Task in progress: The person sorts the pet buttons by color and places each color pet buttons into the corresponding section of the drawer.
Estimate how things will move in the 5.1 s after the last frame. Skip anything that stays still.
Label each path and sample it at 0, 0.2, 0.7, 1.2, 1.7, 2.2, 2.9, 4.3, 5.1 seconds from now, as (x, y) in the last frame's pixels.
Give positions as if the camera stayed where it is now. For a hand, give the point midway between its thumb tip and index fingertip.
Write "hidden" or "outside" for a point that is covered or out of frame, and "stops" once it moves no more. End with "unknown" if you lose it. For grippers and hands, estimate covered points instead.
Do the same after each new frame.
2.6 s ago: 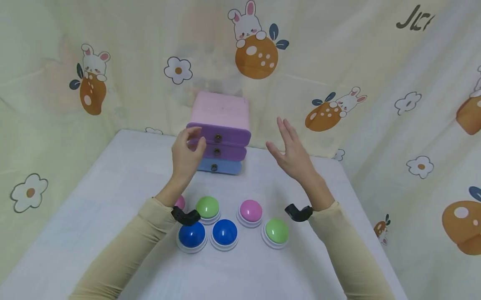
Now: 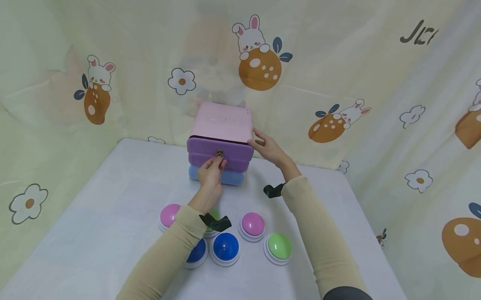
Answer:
left hand: (229, 156) (229, 157) (228, 158) (228, 160) (228, 161) (228, 161) (228, 164) (228, 167) (228, 169)

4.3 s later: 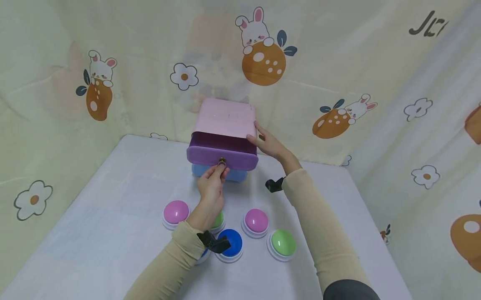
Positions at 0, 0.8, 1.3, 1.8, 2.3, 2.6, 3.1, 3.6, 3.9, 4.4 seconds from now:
blue pet button: (204, 253) (204, 253) (204, 253) (204, 253) (204, 253) (204, 253) (204, 253) (204, 253) (204, 253) (208, 236)
left hand: (232, 164) (231, 166) (231, 168) (231, 170) (230, 171) (227, 177) (226, 210) (216, 234) (219, 238) (219, 242)

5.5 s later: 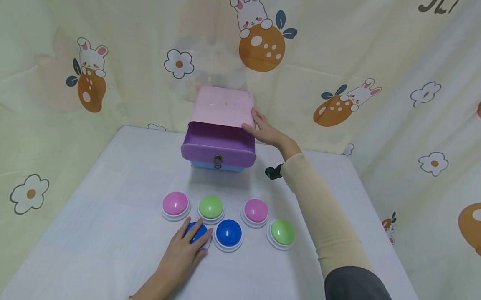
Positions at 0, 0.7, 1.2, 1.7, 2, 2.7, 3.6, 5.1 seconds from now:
blue pet button: (196, 233) (186, 218) (172, 183) (175, 162) (177, 152) (188, 130) (210, 128) (223, 140)
left hand: (219, 238) (211, 220) (195, 188) (196, 164) (199, 153) (212, 133) (231, 135) (239, 147)

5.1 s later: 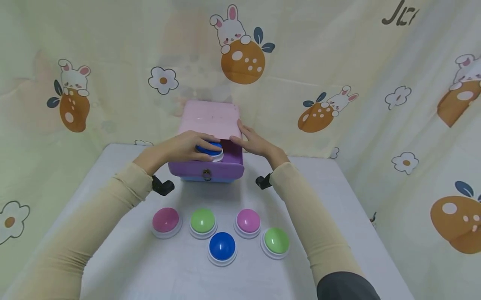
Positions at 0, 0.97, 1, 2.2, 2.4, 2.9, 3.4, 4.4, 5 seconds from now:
blue pet button: (209, 150) (194, 154) stops
left hand: (226, 157) (203, 160) (203, 160) (194, 133) (190, 133) (234, 238) (243, 259) (241, 259) (239, 259)

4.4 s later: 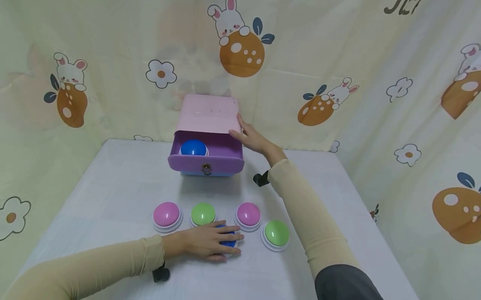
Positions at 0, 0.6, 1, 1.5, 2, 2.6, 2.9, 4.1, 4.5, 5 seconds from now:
blue pet button: (225, 240) (225, 242) (226, 242) (228, 239) (229, 220) (223, 197) (219, 178) (219, 134) (225, 135) (228, 141)
left hand: (241, 252) (239, 252) (238, 253) (240, 249) (243, 231) (239, 207) (236, 187) (238, 143) (239, 146) (242, 149)

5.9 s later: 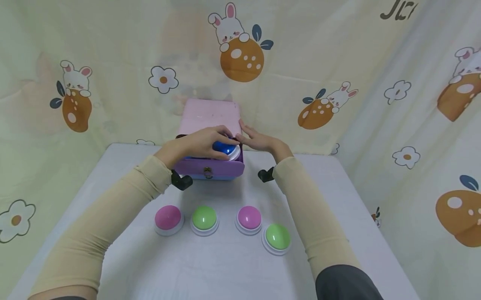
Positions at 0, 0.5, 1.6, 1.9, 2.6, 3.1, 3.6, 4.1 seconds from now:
left hand: (242, 152) (240, 159) (242, 153) (234, 135) (184, 147) (188, 151) unknown

